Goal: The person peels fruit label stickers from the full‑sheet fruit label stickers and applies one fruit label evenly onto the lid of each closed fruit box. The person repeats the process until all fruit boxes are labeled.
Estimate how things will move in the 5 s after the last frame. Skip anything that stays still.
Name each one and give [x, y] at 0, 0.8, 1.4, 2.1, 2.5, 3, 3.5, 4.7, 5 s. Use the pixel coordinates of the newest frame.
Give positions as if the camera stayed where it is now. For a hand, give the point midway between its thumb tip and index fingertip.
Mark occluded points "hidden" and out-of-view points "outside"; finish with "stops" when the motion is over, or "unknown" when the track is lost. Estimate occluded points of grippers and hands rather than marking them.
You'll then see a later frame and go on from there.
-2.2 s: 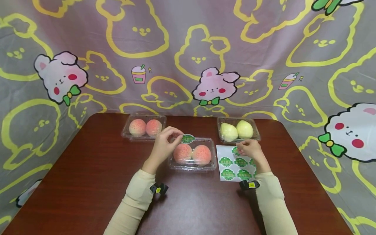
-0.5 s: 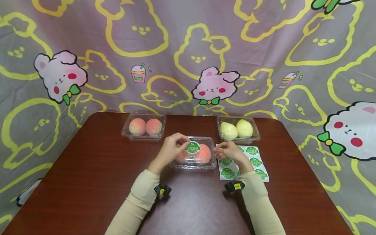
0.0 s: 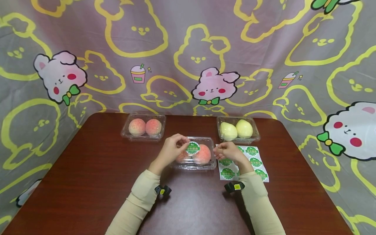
left hand: [189, 144] [188, 145] [188, 145] [188, 146] [188, 145] [188, 145] [192, 149] [196, 157] [192, 157]

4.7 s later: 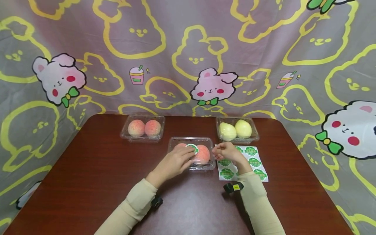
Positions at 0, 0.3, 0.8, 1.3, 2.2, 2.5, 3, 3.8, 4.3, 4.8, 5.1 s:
left hand: [195, 158] [191, 157] [188, 157] [186, 154] [178, 146] [174, 146] [170, 147] [168, 154] [168, 151] [168, 147] [168, 151]

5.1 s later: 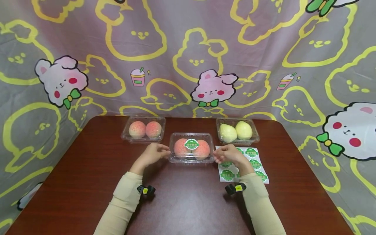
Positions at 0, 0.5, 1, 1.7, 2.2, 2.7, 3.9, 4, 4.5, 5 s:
clear plastic box of peaches: [192, 149] [192, 148] [191, 147] [192, 142] [192, 138] [192, 134] [191, 131] stops
round green fruit label sticker: [192, 144] [192, 144] [191, 142] [192, 137] [192, 133] [192, 130] [191, 126] stops
left hand: [169, 152] [169, 158] [170, 156] [172, 151] [172, 147] [172, 142] [172, 138] [172, 138] [172, 140] [165, 139]
right hand: [214, 154] [214, 158] [214, 156] [213, 148] [212, 145] [210, 142] [209, 137] [209, 138] [207, 141] [200, 145]

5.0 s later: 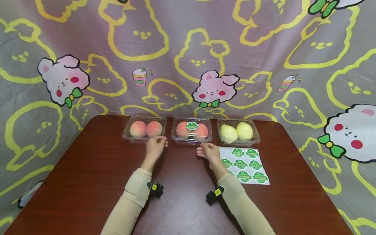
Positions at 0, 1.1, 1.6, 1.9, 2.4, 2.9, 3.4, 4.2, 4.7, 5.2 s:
clear plastic box of peaches: [145, 129] [145, 129] [145, 129] [145, 129] [145, 129] [144, 133] [144, 137] [144, 137] [145, 138] [144, 142]
left hand: [166, 138] [130, 131] [119, 134] [121, 135] [122, 136] [120, 141] [119, 144] [119, 142] [119, 143] [118, 147]
right hand: [201, 145] [181, 152] [177, 154] [177, 155] [178, 156] [176, 157] [172, 153] [160, 148] [161, 148] [160, 153]

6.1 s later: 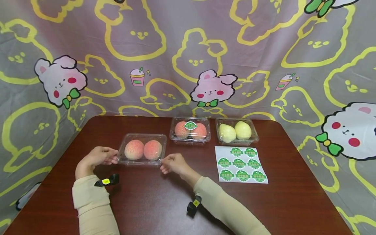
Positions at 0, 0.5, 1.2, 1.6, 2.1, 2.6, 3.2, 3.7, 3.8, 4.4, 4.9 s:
clear plastic box of peaches: [143, 149] [142, 150] [143, 150] [144, 152] [145, 154] [148, 155] [153, 157] [158, 159] [159, 159] [167, 159] [172, 159]
left hand: [116, 154] [117, 148] [120, 151] [120, 154] [122, 156] [125, 158] [129, 159] [135, 160] [136, 160] [143, 160] [149, 160]
right hand: [160, 163] [162, 156] [162, 156] [164, 158] [167, 160] [169, 163] [175, 163] [181, 165] [182, 164] [190, 165] [195, 165]

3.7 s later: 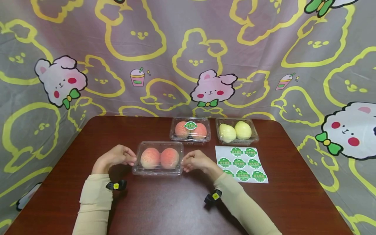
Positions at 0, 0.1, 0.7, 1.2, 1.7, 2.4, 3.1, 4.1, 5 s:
clear plastic box of peaches: [159, 159] [160, 159] [167, 159] [172, 159] [180, 159] [187, 160] stops
left hand: [136, 161] [137, 160] [144, 160] [149, 160] [156, 160] [164, 161] [163, 157] [165, 150] [165, 149]
right hand: [181, 165] [182, 164] [190, 164] [196, 165] [204, 165] [212, 165] [214, 162] [242, 151] [256, 155]

